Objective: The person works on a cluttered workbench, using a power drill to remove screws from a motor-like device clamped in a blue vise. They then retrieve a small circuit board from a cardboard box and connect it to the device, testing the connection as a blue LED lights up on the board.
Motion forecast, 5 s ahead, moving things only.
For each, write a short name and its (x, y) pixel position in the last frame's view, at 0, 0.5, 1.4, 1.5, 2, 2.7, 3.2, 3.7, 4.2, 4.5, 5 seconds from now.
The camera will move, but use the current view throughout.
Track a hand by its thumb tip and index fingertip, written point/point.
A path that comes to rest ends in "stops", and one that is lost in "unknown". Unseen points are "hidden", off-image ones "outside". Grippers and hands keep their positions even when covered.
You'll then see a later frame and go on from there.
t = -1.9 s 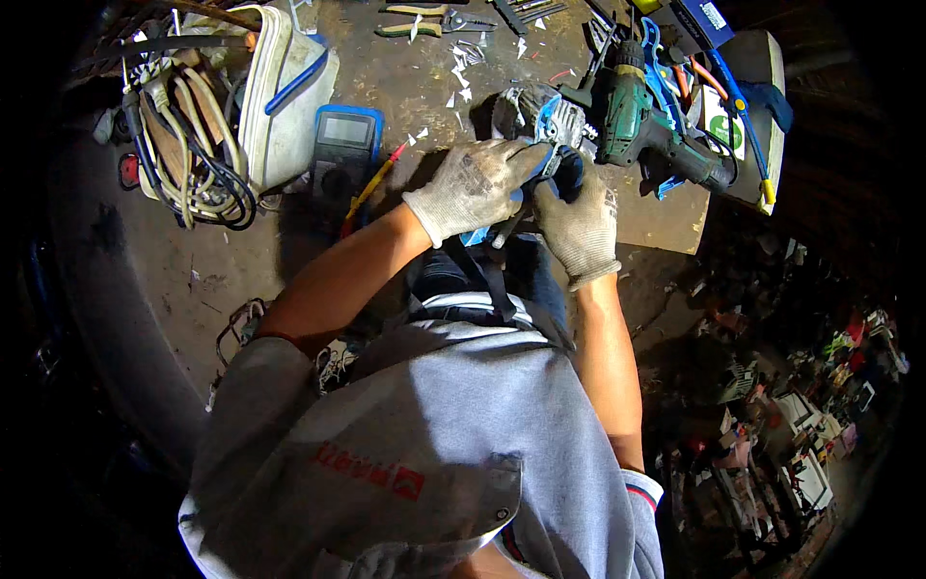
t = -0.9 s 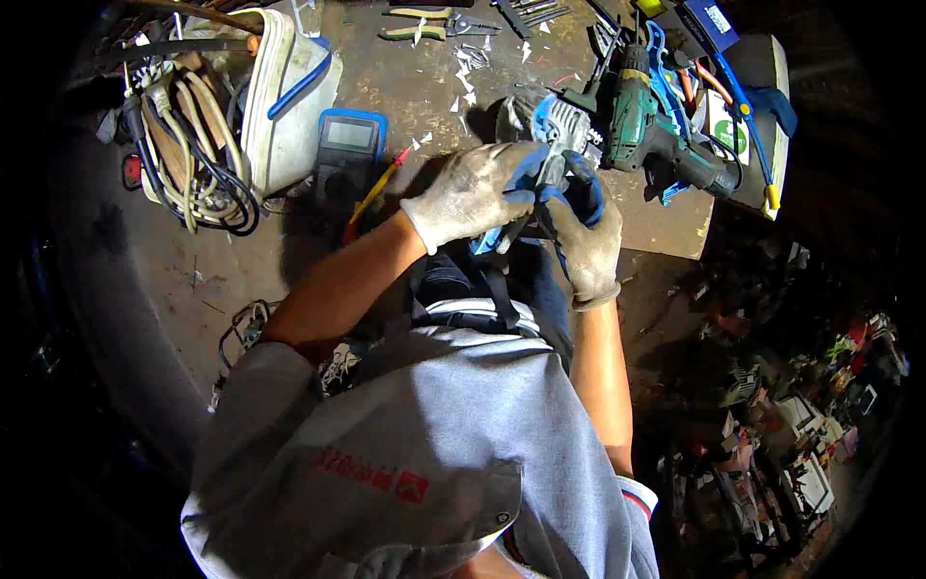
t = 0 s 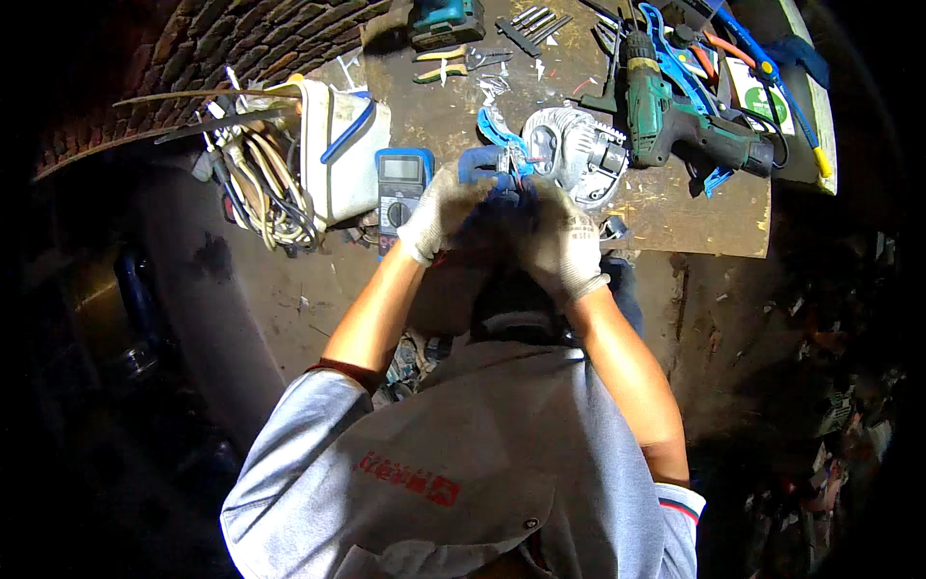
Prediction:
blue plastic bracket: (514, 181) (507, 177) (516, 206) (517, 208) (518, 197) (517, 203) stops
clear oval plastic cover: hidden hidden (489, 171) (489, 170) hidden hidden hidden hidden hidden hidden (510, 166)
dark green T-handle screwdriver: (600, 101) (600, 101) (600, 101) (600, 101) (600, 101) (609, 124) (617, 147) (578, 240) (529, 239) (547, 238) (559, 235)
left hand: (498, 174)/(509, 159) (488, 179)/(501, 160) (495, 164)/(503, 161) (493, 175)/(502, 160) (501, 170)/(502, 159) (512, 191)/(512, 171) (521, 202)/(518, 162) (511, 217)/(514, 168) (519, 197)/(520, 171) (507, 188)/(516, 159) (517, 191)/(517, 194)
right hand: (516, 220)/(533, 179) (508, 204)/(518, 171) (531, 180)/(540, 166) (530, 179)/(539, 165) (528, 195)/(537, 169) (589, 79)/(589, 78) (657, 151)/(652, 125) (578, 260)/(577, 229) (528, 258)/(530, 215) (546, 249)/(538, 211) (553, 246)/(549, 222)

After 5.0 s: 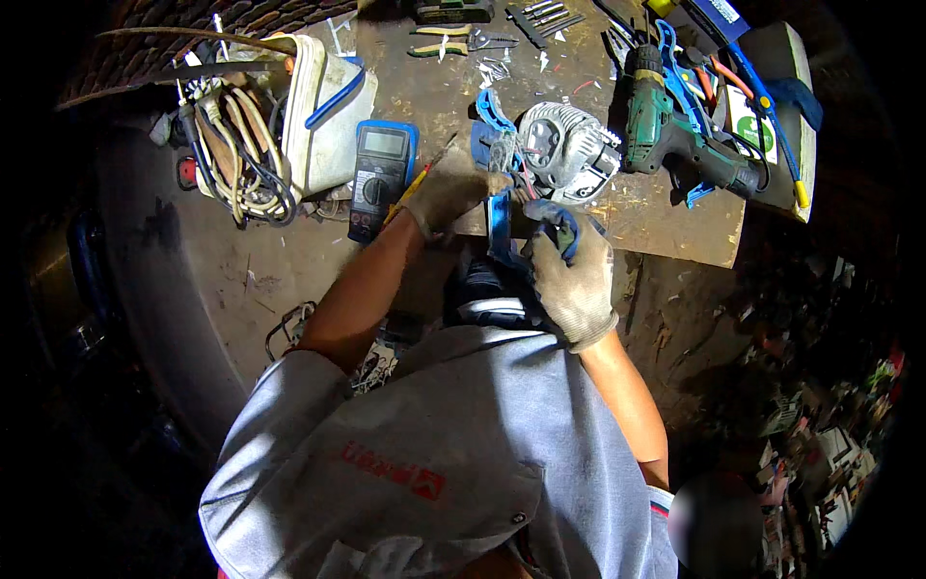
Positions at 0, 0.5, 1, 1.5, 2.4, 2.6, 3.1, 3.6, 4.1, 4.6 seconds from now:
clear oval plastic cover: (498, 153) (499, 154) (496, 152) (490, 152) hidden hidden (489, 158) (491, 158) (484, 154) (473, 149)
dark green T-handle screwdriver: (547, 229) (511, 229) (537, 233) (554, 213) (554, 204) (540, 203) (591, 196) (589, 193) (588, 195) (603, 199)
left hand: (502, 179)/(500, 182) (494, 196)/(495, 193) (505, 181)/(510, 159) (503, 185)/(492, 167) (496, 183)/(497, 165) (484, 189)/(490, 172) (491, 183)/(489, 164) (504, 186)/(499, 167) (483, 180)/(472, 164) (461, 150)/(480, 129)
right hand: (542, 239)/(539, 215) (501, 252)/(512, 206) (526, 247)/(529, 212) (547, 227)/(544, 202) (557, 208)/(546, 193) (544, 213)/(541, 187) (572, 210)/(559, 202) (571, 200)/(553, 190) (571, 196)/(556, 193) (584, 198)/(570, 183)

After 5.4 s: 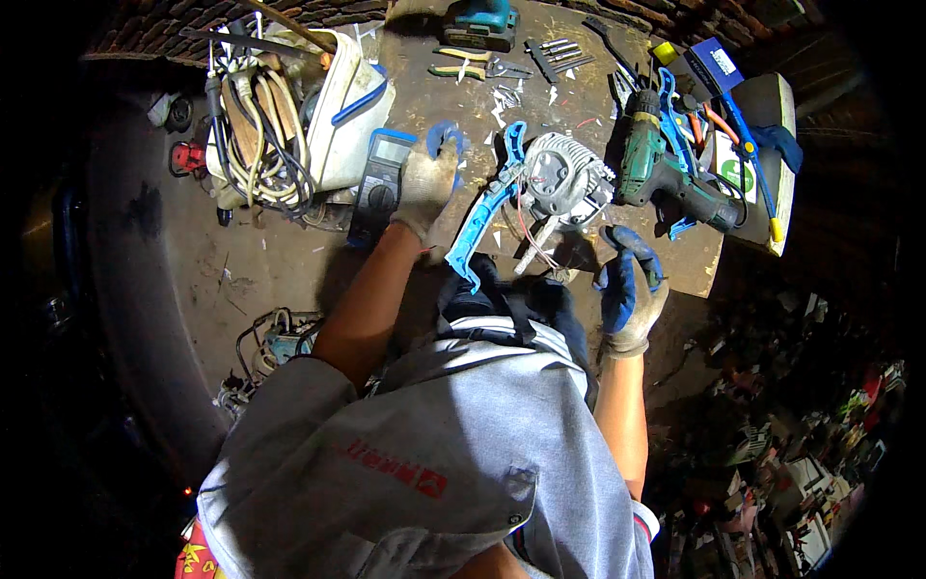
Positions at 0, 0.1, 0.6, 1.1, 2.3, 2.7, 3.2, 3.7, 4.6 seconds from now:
blue plastic bracket: (492, 203) (492, 203) (491, 203) (491, 208) (509, 213) (522, 217) (545, 208) (518, 227) (516, 220)
small circuit board with wires: (509, 177) (509, 177) (509, 177) (512, 178) (547, 194) (553, 207) (563, 216) (559, 216) (554, 217)
dark green T-handle screwdriver: (625, 246) (633, 230) (595, 106) (588, 128) stops
left hand: (455, 135)/(456, 128) (471, 137)/(454, 114) (500, 185)/(491, 159) (503, 185)/(501, 184) (505, 203)/(511, 174) (522, 207)/(519, 172) (544, 204)/(536, 167) (540, 210)/(535, 167) (534, 206)/(528, 176)
right hand: (629, 249)/(617, 233) (631, 237)/(628, 217) (601, 120)/(605, 88) (563, 177)/(575, 143) (534, 223)/(560, 167) (533, 235)/(559, 173) (557, 250)/(581, 186) (538, 247)/(576, 188) (531, 238)/(567, 190)

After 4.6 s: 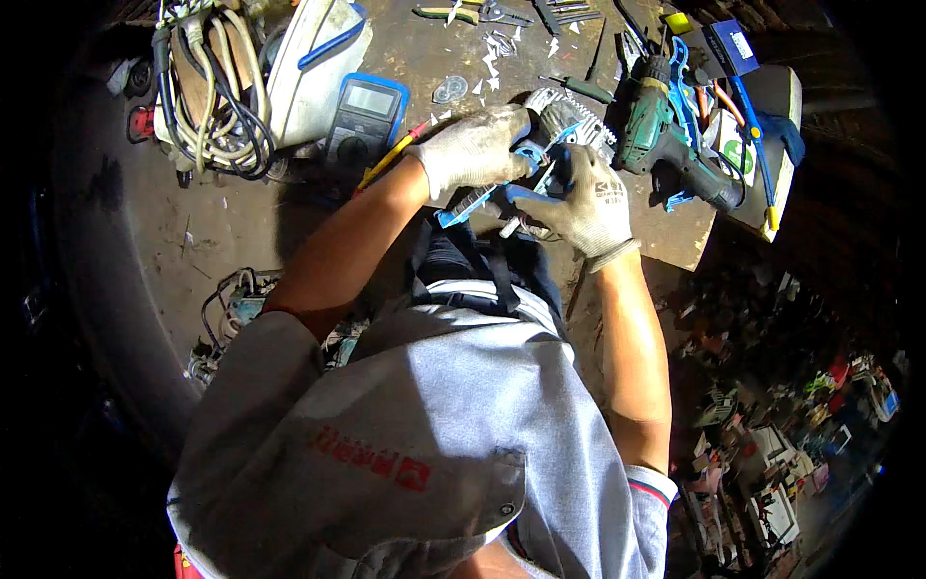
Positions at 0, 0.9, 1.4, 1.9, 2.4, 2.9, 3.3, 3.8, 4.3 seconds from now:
blue plastic bracket: (503, 178) (494, 166) (485, 159) (488, 160) (465, 163) stops
small circuit board with wires: (547, 178) (555, 181) (553, 175) (555, 172) (555, 169) (536, 168) (509, 158) (496, 150) (501, 154)
left hand: (526, 165)/(519, 131) (512, 160)/(511, 135) (494, 154)/(492, 107) (526, 167)/(541, 138) (490, 130)/(493, 102) (532, 182)/(527, 141) (488, 152)/(496, 115) (495, 146)/(508, 123) (499, 174)/(514, 146)
right hand: (522, 200)/(563, 149) (530, 210)/(562, 158) (526, 196)/(563, 150) (528, 194)/(556, 152) (532, 189)/(564, 148) (512, 201)/(561, 153) (536, 206)/(554, 175) (552, 195)/(564, 171) (526, 155)/(540, 137)

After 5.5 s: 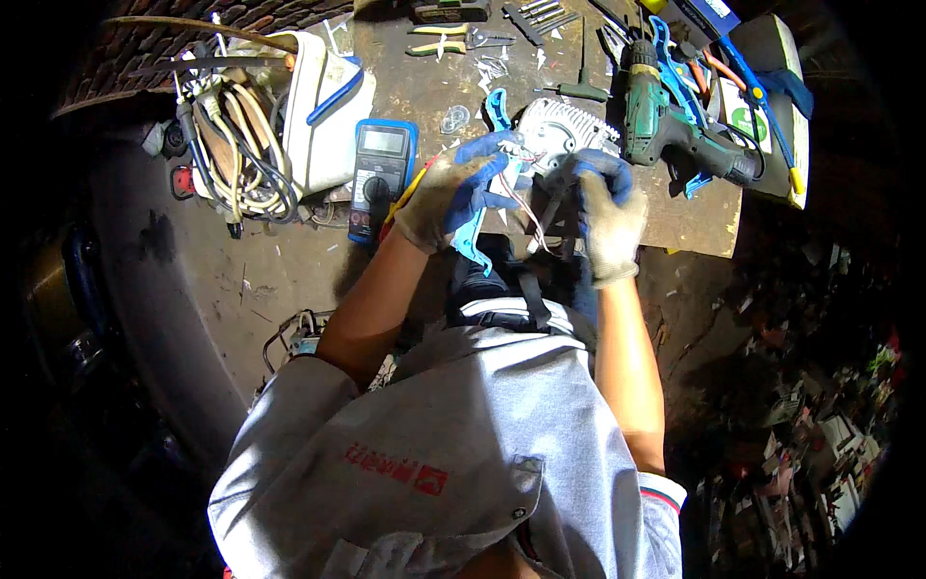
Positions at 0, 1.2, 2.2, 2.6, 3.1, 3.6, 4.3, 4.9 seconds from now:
left hand: (504, 192)/(514, 154) (472, 171)/(485, 150) (724, 332)/(731, 298) (751, 375)/(769, 355) (759, 341)/(770, 324) (799, 328)/(802, 305) (774, 399)/(784, 386) (753, 382)/(760, 379)
right hand: (586, 171)/(583, 162) (623, 242)/(627, 232) (686, 401)/(686, 396) (667, 429)/(662, 427) (703, 394)/(698, 395) (724, 415)/(716, 412) (703, 432)/(694, 422) (749, 437)/(750, 424)

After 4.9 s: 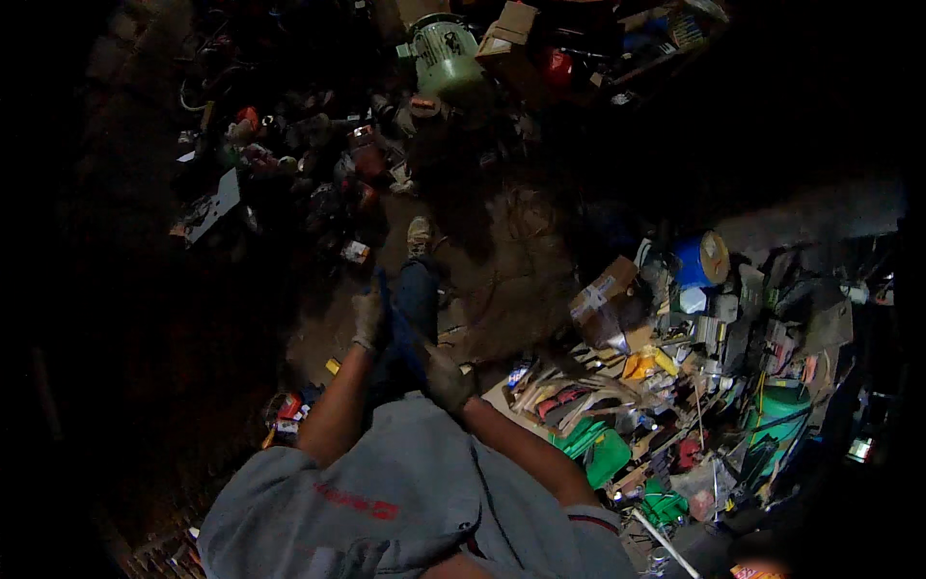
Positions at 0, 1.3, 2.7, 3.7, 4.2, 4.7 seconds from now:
left hand: (380, 291)/(373, 270) (350, 64)/(345, 62) outside (522, 12)/(512, 6) outside outside

